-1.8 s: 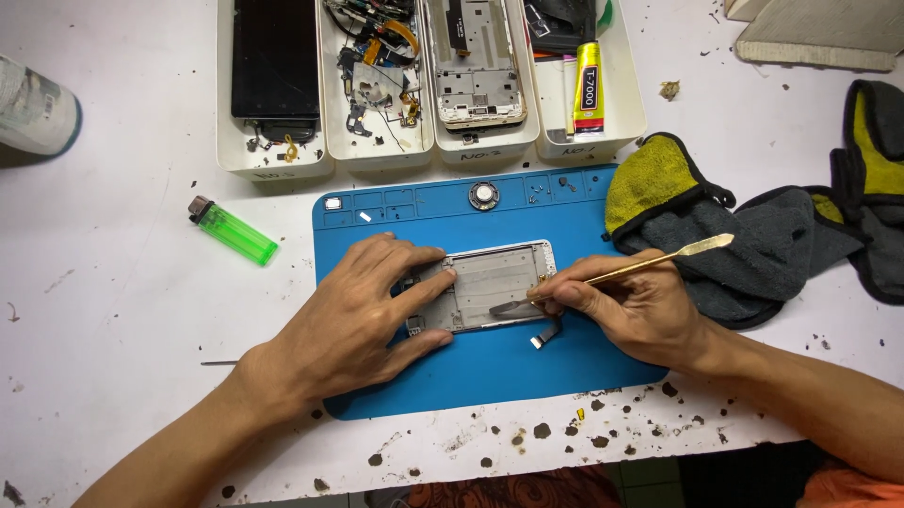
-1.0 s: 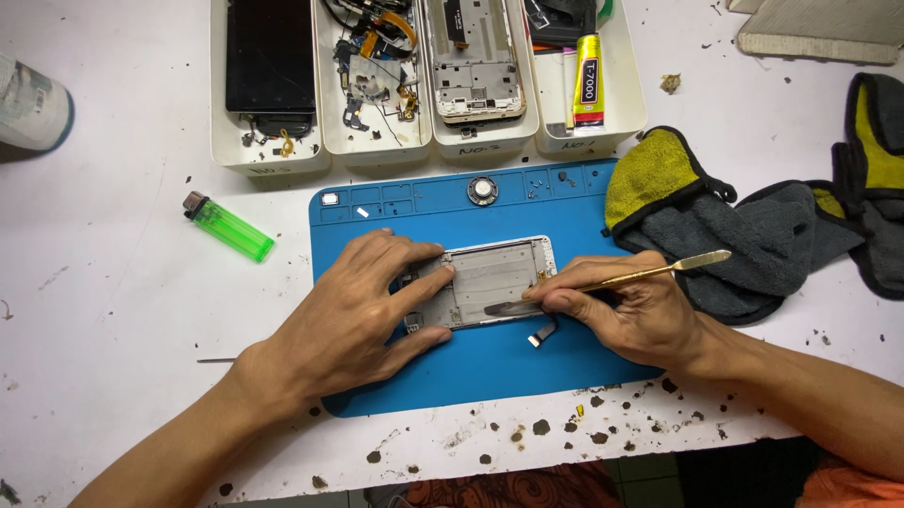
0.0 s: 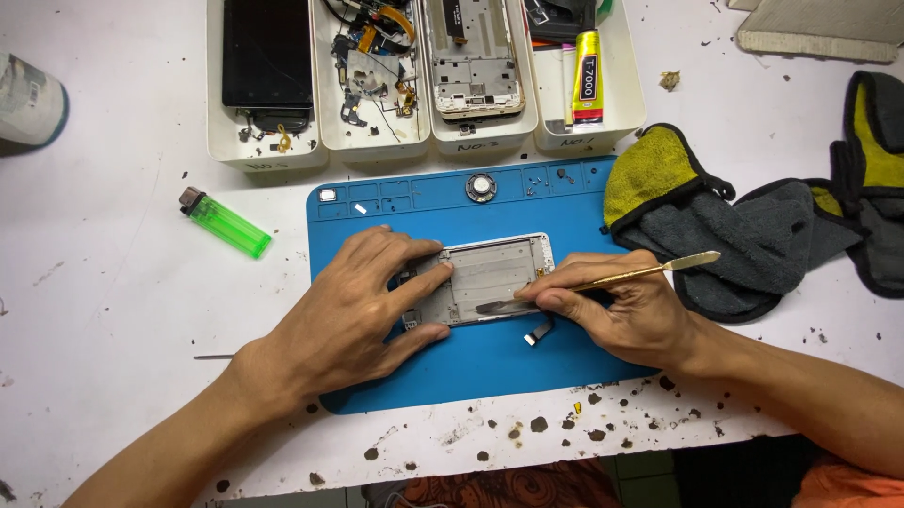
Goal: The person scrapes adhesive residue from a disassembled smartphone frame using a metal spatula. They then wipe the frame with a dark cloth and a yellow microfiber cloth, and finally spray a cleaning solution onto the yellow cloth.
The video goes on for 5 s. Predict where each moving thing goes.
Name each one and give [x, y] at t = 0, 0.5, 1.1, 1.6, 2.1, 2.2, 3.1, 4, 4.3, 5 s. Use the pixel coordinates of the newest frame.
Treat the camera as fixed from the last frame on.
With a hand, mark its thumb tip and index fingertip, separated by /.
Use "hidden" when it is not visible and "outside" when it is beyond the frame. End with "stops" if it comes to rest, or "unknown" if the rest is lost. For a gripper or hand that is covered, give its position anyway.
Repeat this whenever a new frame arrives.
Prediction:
gold metal spatula: [600, 282] [611, 249] [620, 296] [635, 237] [632, 236] [631, 235] [642, 216] [602, 256] [608, 251] [603, 277]
left hand: [449, 331]/[449, 268] [448, 330]/[448, 268] [485, 342]/[475, 330] [295, 232]/[278, 227] [285, 228]/[250, 235] [275, 223]/[252, 230] [306, 231]/[298, 222] [447, 336]/[446, 250] stops
right hand: [538, 300]/[522, 288] [561, 261]/[542, 267] [569, 318]/[540, 310] [593, 243]/[575, 248] [585, 245]/[567, 240] [587, 244]/[569, 243] [618, 210]/[590, 225] [550, 275]/[533, 267] [555, 264]/[537, 253] [551, 294]/[534, 282]

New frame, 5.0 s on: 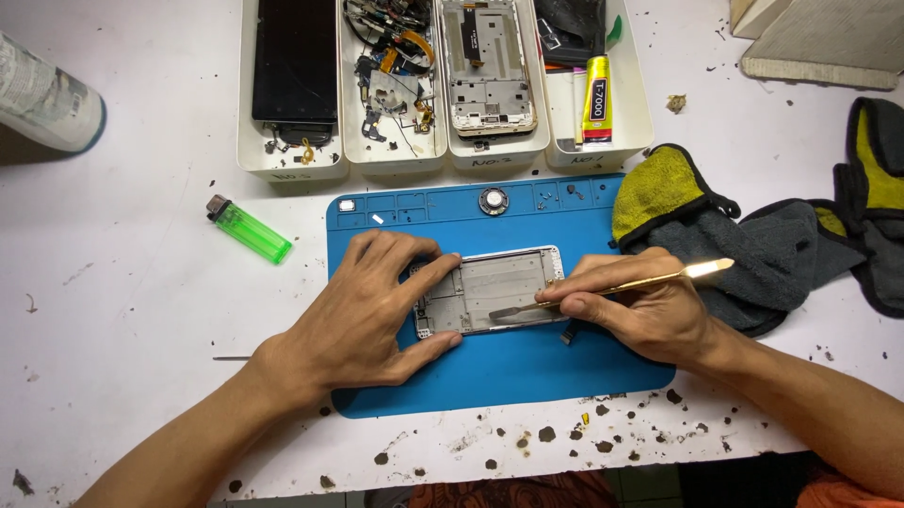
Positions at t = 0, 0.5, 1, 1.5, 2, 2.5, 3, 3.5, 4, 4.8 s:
gold metal spatula: [612, 289] [609, 293] [603, 278] [612, 304] [604, 309] [597, 306] [602, 317] stops
left hand: [459, 342]/[458, 259] [461, 345]/[476, 282] [478, 361]/[496, 315] [479, 358]/[498, 320] [470, 341]/[483, 294] [471, 340]/[473, 276] stops
right hand: [561, 304]/[545, 292] [556, 310]/[541, 295] [598, 307]/[576, 263] [587, 343]/[562, 288] [554, 325]/[503, 307] [550, 333]/[500, 307] [573, 334]/[497, 315] [578, 335]/[497, 316] [580, 332]/[492, 316] [582, 326]/[495, 312]

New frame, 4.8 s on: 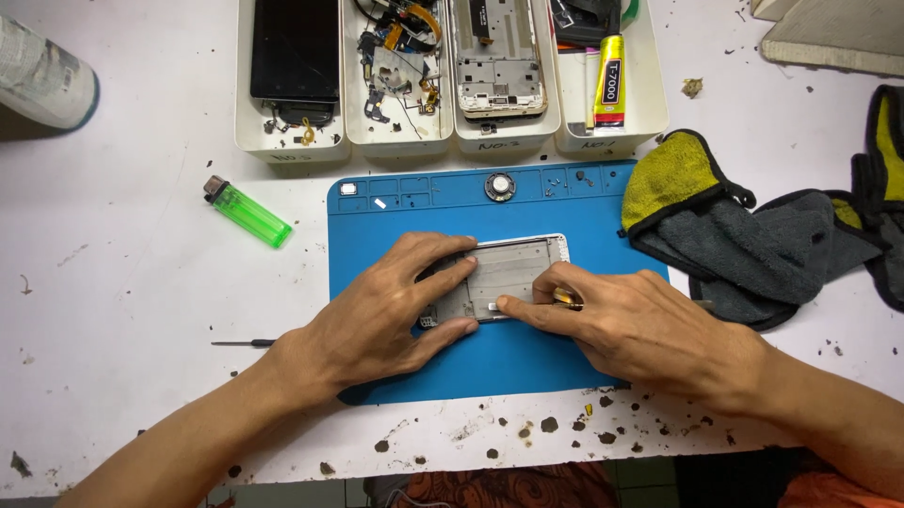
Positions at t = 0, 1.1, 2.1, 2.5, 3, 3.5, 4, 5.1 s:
right hand: [588, 315]/[500, 299] [583, 319]/[497, 306] [573, 319]/[492, 306] [566, 323]/[500, 303] [570, 325]/[507, 305] [577, 323]/[502, 305] [574, 323]/[497, 305] [554, 315]/[502, 299]

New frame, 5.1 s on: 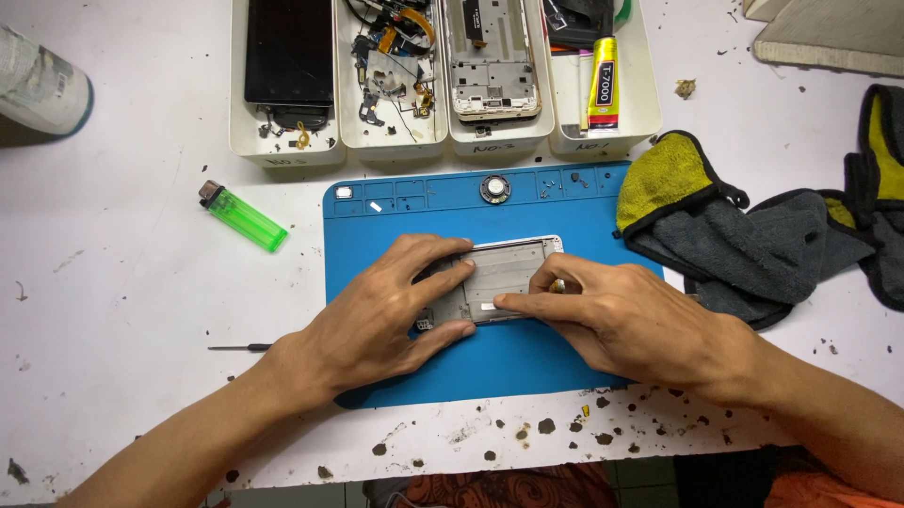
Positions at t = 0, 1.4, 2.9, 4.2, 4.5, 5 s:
left hand: [474, 329]/[474, 266] [335, 229]/[329, 226] [424, 335]/[431, 249] stops
right hand: [550, 318]/[498, 302] [560, 316]/[505, 297] stops

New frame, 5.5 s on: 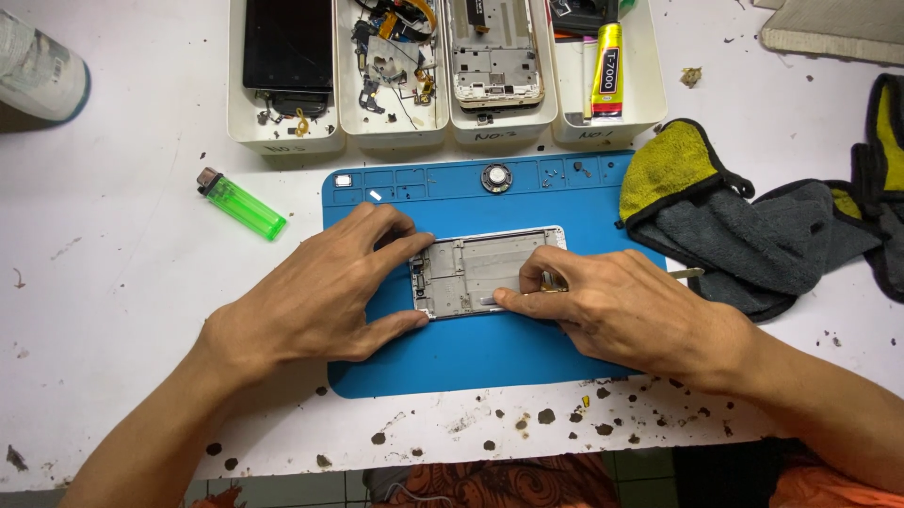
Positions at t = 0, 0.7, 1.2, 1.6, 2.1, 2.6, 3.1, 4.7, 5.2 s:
gold metal spatula: [593, 286] [626, 212] [598, 298] [619, 292] [647, 285] [645, 306] [618, 287] hidden [624, 291]
dark gray and yellow microfiber cloth: [737, 224] [737, 224] [737, 224] [737, 224] [737, 224] [737, 224] [737, 224] [681, 244] [813, 236]
left hand: [427, 324]/[432, 238] [425, 327]/[432, 236] [477, 353]/[495, 300] [461, 307]/[442, 291] [452, 340]/[459, 233] [432, 316]/[449, 224] [431, 303]/[458, 224] [451, 310]/[465, 234] [449, 314]/[463, 232]
right hand: [571, 307]/[496, 293] [581, 241]/[578, 223] [547, 350]/[512, 296] [589, 328]/[560, 292] [626, 257]/[603, 240] [605, 281]/[592, 240] [602, 286]/[595, 260] [521, 301]/[504, 275] outside

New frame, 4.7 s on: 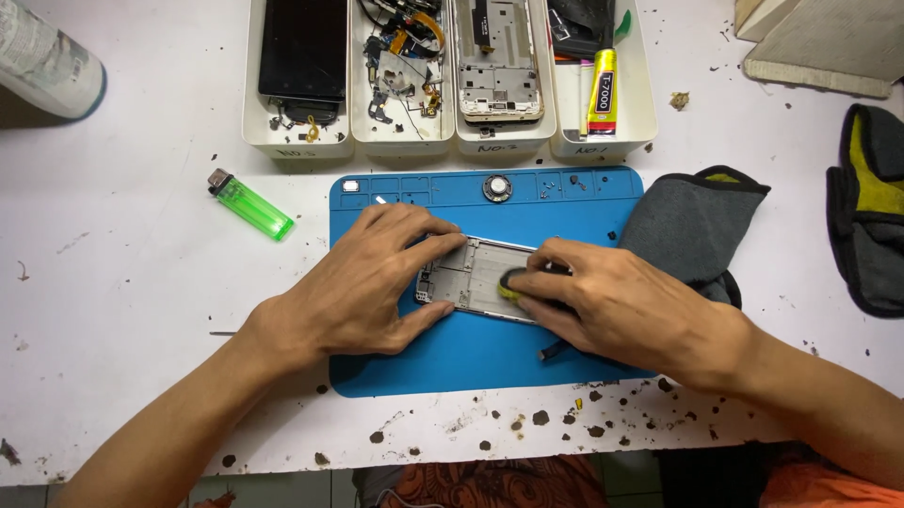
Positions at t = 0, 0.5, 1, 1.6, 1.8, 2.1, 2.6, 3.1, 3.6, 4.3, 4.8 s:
dark gray and yellow microfiber cloth: [671, 254] [797, 252] outside [738, 360] [725, 343] [708, 331] [710, 324] [706, 322] [700, 319] [697, 317] [693, 317]
right hand: [520, 304]/[503, 280] outside/[897, 183] outside [528, 303]/[530, 284] [529, 340]/[519, 302] [520, 363]/[522, 301] [513, 387]/[524, 277] [520, 395]/[531, 276] [522, 404]/[528, 286] [528, 400]/[526, 266] [517, 407]/[516, 272]

